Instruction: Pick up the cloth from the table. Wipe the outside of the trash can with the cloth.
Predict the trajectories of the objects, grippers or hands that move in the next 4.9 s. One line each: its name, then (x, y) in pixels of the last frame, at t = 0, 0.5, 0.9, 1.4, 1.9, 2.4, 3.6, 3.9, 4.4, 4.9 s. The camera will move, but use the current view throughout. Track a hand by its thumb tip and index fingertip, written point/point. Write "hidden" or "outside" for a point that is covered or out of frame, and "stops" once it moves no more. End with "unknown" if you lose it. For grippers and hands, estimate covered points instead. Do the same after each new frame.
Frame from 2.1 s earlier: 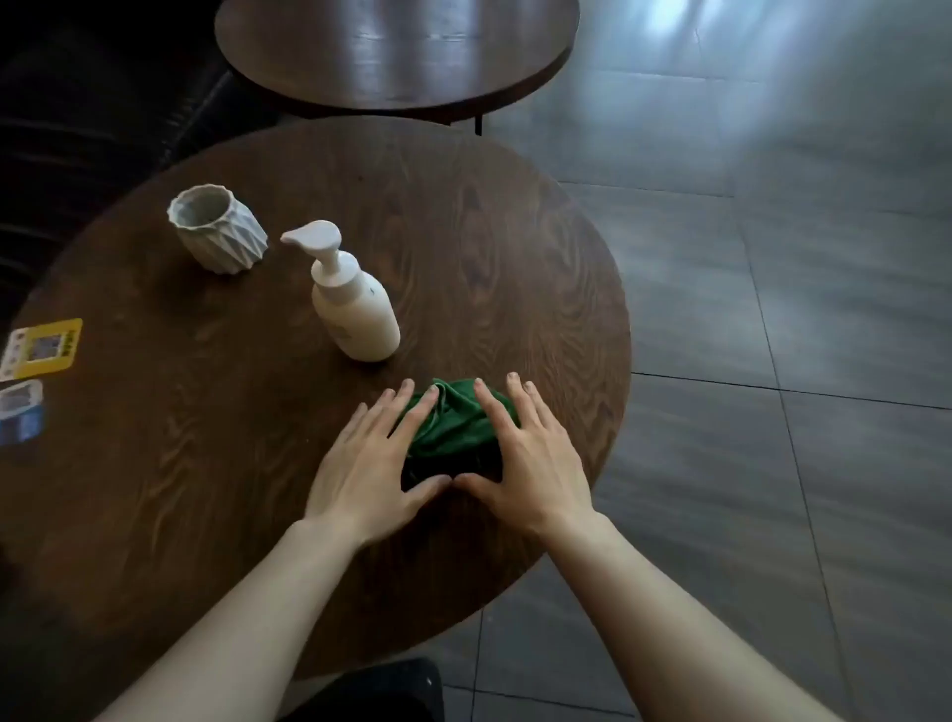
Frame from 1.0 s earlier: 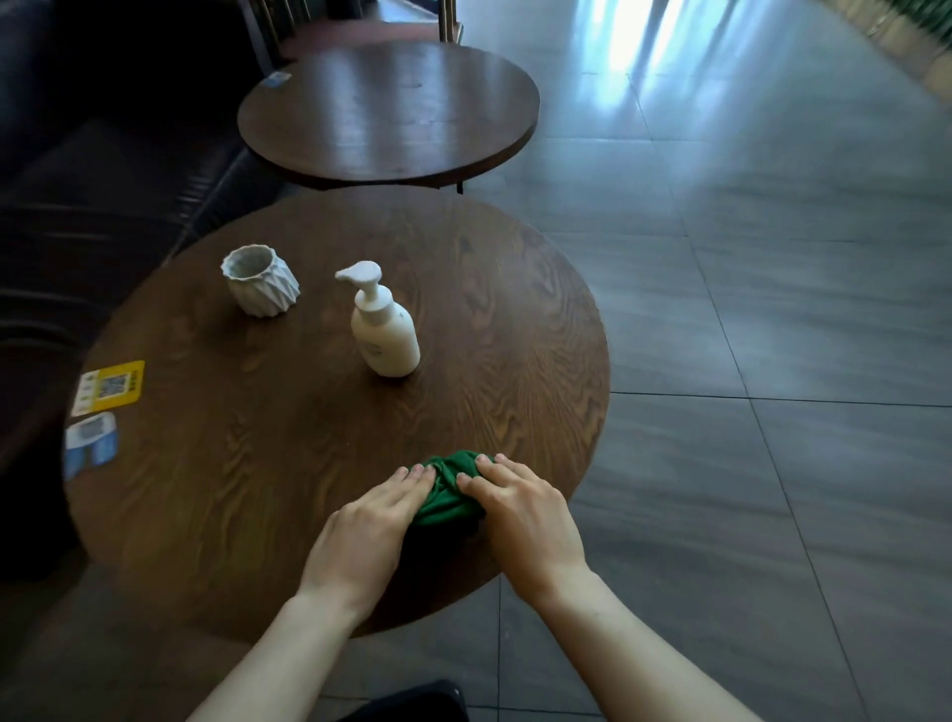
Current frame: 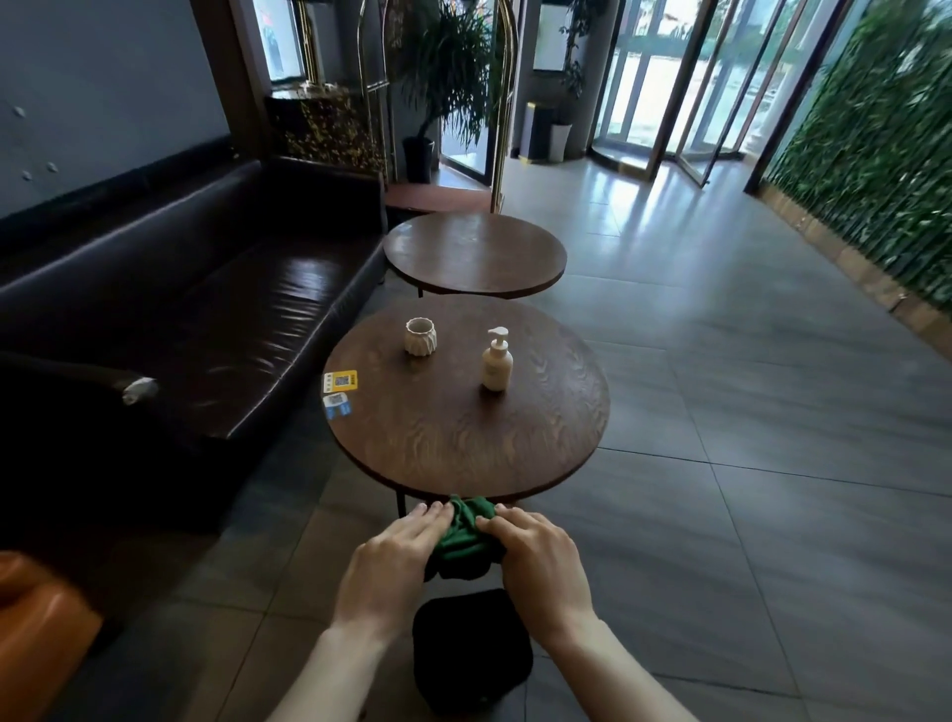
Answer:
green cloth: (464, 539) (545, 590) (577, 667) (510, 719) outside outside outside outside (485, 718) outside
black trash can: (472, 652) (472, 652) (472, 652) (472, 652) (472, 652) (472, 652) (470, 718) stops
left hand: (416, 577)/(453, 520) (496, 636)/(528, 579) outside/(565, 658) outside/(498, 708) outside (462, 720)/(463, 679) (456, 705)/(460, 675) stops
right hand: (502, 568)/(478, 532) (581, 613)/(556, 581) (619, 708)/(594, 667) outside/(522, 718) outside outside outside outside (496, 720)/(483, 710) outside

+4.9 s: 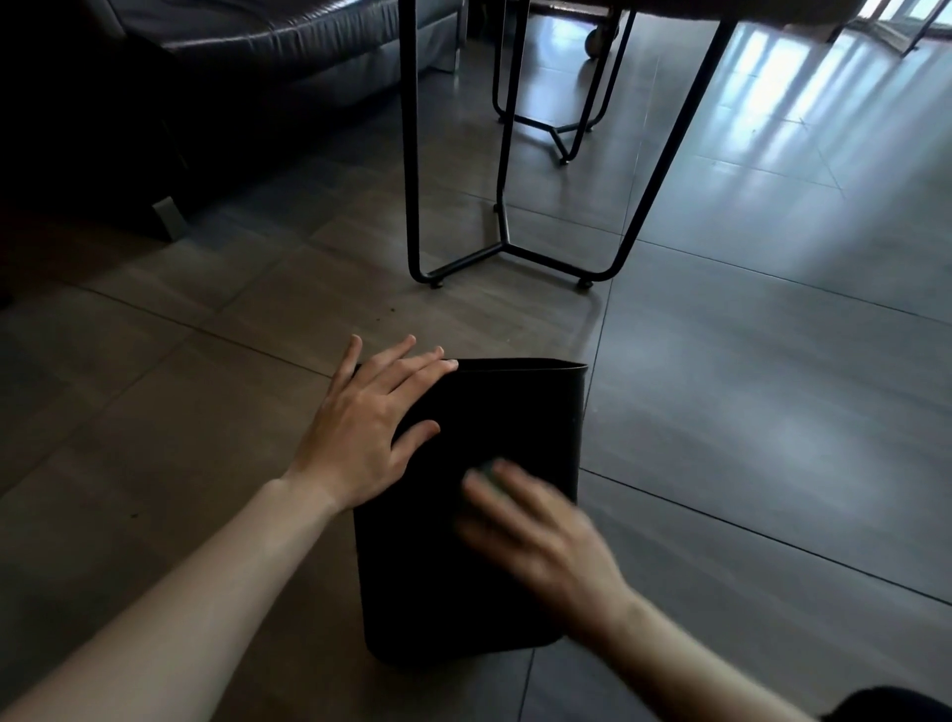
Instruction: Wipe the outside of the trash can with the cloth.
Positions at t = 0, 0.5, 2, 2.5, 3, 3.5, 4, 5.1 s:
green cloth: (488, 491) (504, 597) (652, 511) (626, 398) (545, 424) (544, 434) (508, 390) (499, 484)
black trash can: (464, 509) (467, 520) (453, 532) (423, 538) (411, 544) (461, 535) (482, 524) (469, 506)
left hand: (436, 423)/(450, 358) (432, 431)/(445, 367) (400, 422)/(439, 386) (357, 423)/(370, 401) (354, 450)/(342, 416) (432, 408)/(429, 328) (476, 434)/(480, 351) (441, 397)/(450, 336)
right hand: (496, 534)/(467, 522) (494, 638)/(455, 628) (722, 567)/(693, 479) (660, 405)/(629, 354) (537, 467)/(500, 426) (525, 446)/(507, 435) (518, 392)/(488, 355) (452, 595)/(410, 563)

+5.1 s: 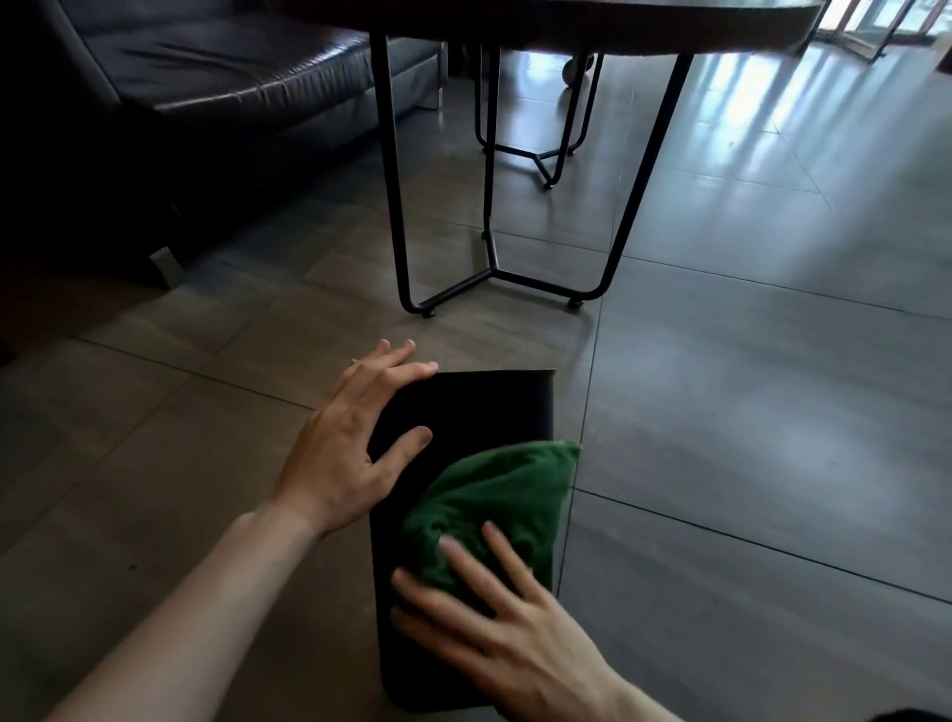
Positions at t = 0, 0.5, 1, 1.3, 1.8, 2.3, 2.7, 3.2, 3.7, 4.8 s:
green cloth: (491, 514) (472, 514) (452, 464) (478, 565) (457, 420) (441, 511) (493, 542) (490, 436) (501, 516) (590, 341)
black trash can: (464, 536) (462, 540) (466, 544) (461, 535) (461, 544) (459, 546) (461, 536) (463, 544) (467, 550) (416, 545)
left hand: (426, 429)/(431, 366) (426, 426)/(436, 365) (424, 431)/(434, 368) (422, 428)/(430, 367) (416, 422)/(429, 367) (416, 427)/(430, 370) (418, 424)/(432, 370) (414, 431)/(428, 371) (417, 436)/(431, 377) (336, 437)/(346, 394)
right hand: (448, 635)/(401, 603) (443, 567)/(415, 522) (483, 494)/(452, 463) (458, 637)/(425, 625) (477, 440)/(458, 409) (481, 548)/(455, 541) (485, 628)/(471, 628) (523, 471)/(502, 452) (519, 552)/(500, 550) (614, 368)/(599, 331)

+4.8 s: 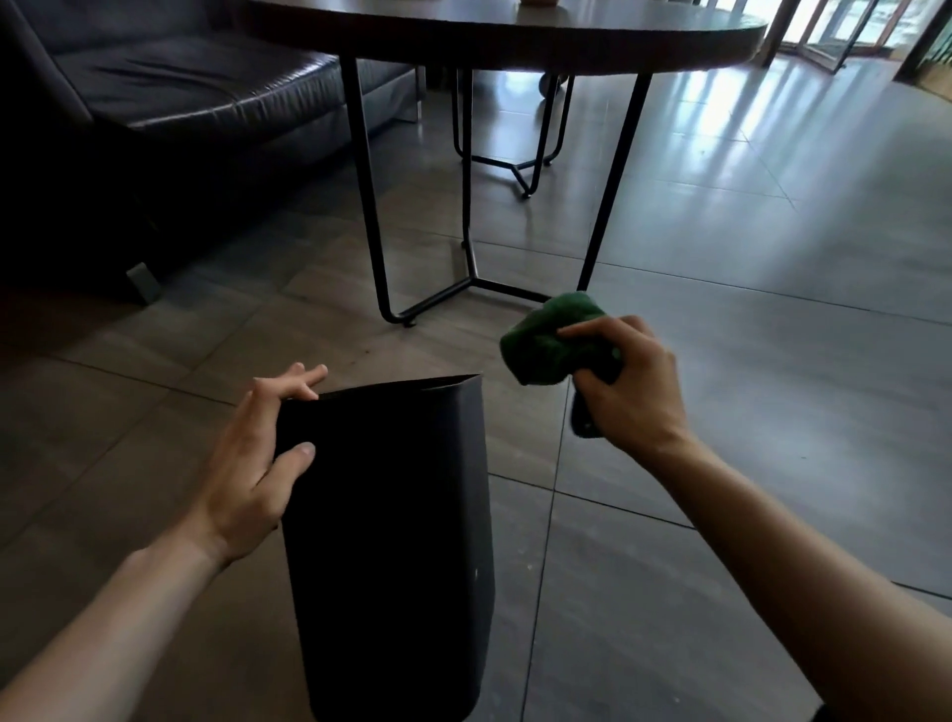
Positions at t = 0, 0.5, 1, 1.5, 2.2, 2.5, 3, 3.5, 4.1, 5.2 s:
green cloth: (556, 345) (473, 420) (474, 422) (529, 400) (440, 405) (452, 469) (458, 455) (497, 586) (525, 493) (521, 398)
black trash can: (390, 548) (364, 567) (371, 555) (481, 524) (455, 514) (461, 509) (464, 510) (469, 506) (464, 504) (430, 537)
left hand: (310, 445)/(319, 402) (287, 424)/(268, 421) (298, 418)/(292, 401) (421, 443)/(435, 390) (379, 437)/(395, 397) (370, 428)/(392, 396) (384, 430)/(391, 401) (383, 434)/(390, 409) (379, 437)/(388, 411) (288, 457)/(291, 436)
right hand: (580, 371)/(563, 335) (478, 464)/(456, 400) (458, 453)/(451, 429) (499, 426)/(501, 403) (445, 435)/(440, 358) (404, 520)/(375, 491) (469, 495)/(459, 493) (498, 638)/(479, 614) (538, 547)/(519, 541) (512, 436)/(492, 405)

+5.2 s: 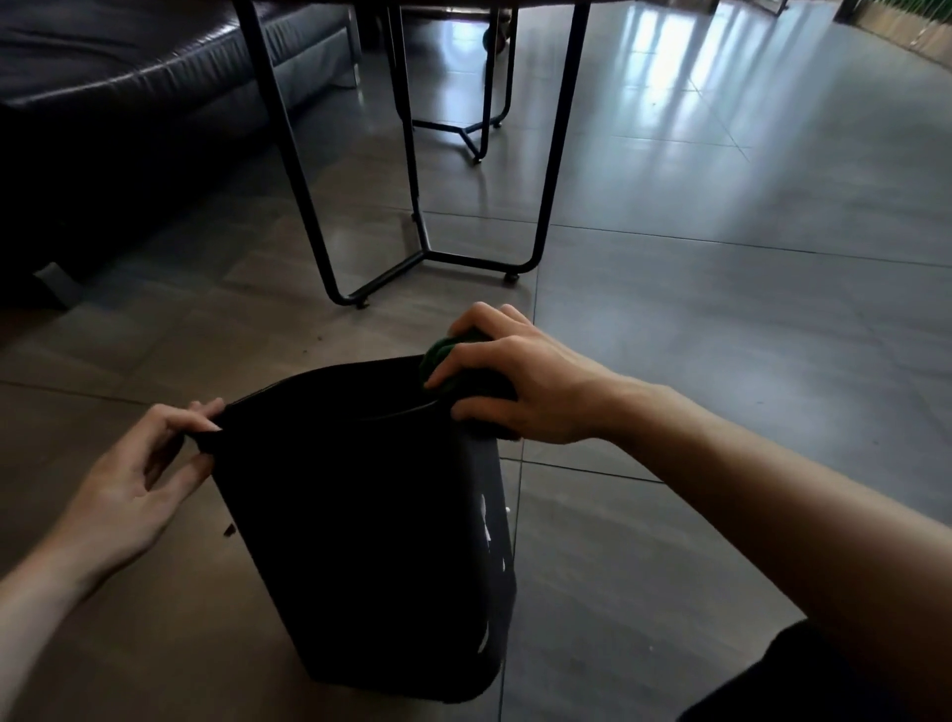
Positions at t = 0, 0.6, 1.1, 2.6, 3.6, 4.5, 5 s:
green cloth: (461, 372) (485, 381) (468, 326) (424, 441) (416, 523) (485, 460) (451, 464)
black trash can: (378, 529) (422, 534) (440, 496) (419, 467) (411, 463) (411, 472) (422, 457)
left hand: (215, 461)/(216, 438) (357, 409)/(362, 338) (418, 407)/(405, 330) (378, 365)/(362, 322) (363, 374)/(362, 320) (362, 371)/(354, 316) (419, 373)/(422, 316)
right hand: (454, 414)/(431, 383) (447, 405)/(433, 386) (446, 338)/(427, 312) (445, 489)/(424, 473) (409, 590)/(388, 585) (482, 523)/(470, 477) (393, 555)/(361, 517)

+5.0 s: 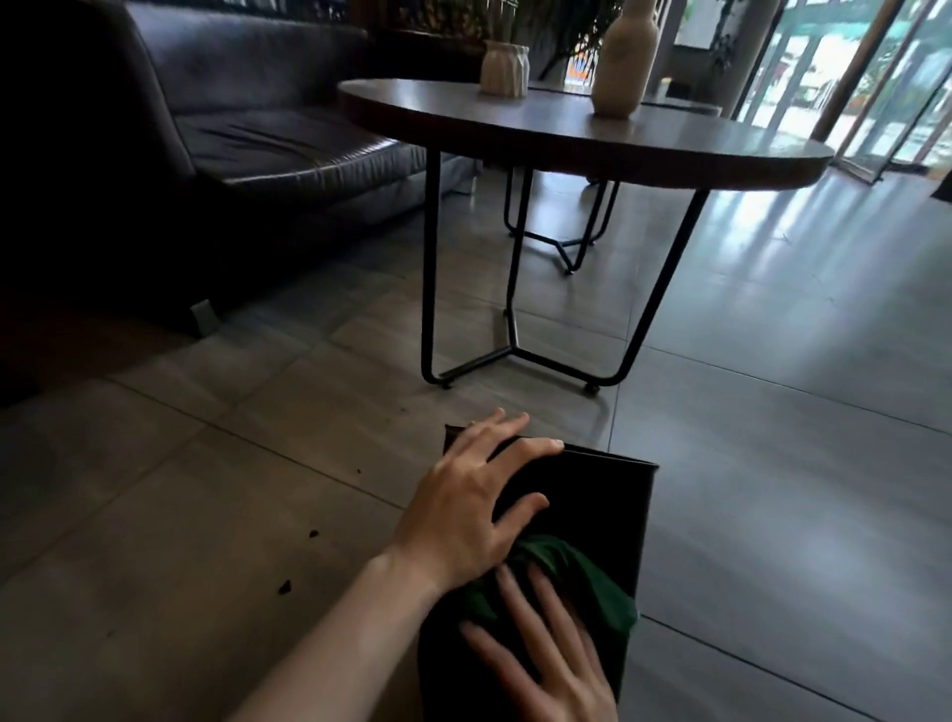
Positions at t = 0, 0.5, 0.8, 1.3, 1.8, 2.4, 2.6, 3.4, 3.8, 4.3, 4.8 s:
green cloth: (553, 592) (557, 644) (576, 580) (557, 636) (559, 663) (615, 572) (643, 596) (602, 526) (561, 649) (535, 672) (582, 565)
black trash can: (535, 581) (532, 583) (541, 591) (526, 595) (524, 599) (526, 588) (536, 594) (534, 601) (533, 612) (538, 603) (532, 609)
left hand: (544, 492)/(557, 438) (569, 493)/(579, 437) (568, 495)/(578, 438) (547, 494)/(553, 430) (554, 488)/(559, 427) (563, 500)/(570, 435) (576, 510)/(585, 442) (529, 501)/(557, 443) (543, 509)/(558, 447) (544, 508)/(561, 448) (535, 506)/(558, 448)
right hand: (478, 679)/(458, 628) outside/(476, 660) (471, 691)/(462, 656) outside/(497, 710) outside (593, 641)/(606, 585) (633, 654)/(641, 610) (563, 592)/(551, 523) outside/(535, 695) outside/(502, 692) (573, 629)/(558, 589)

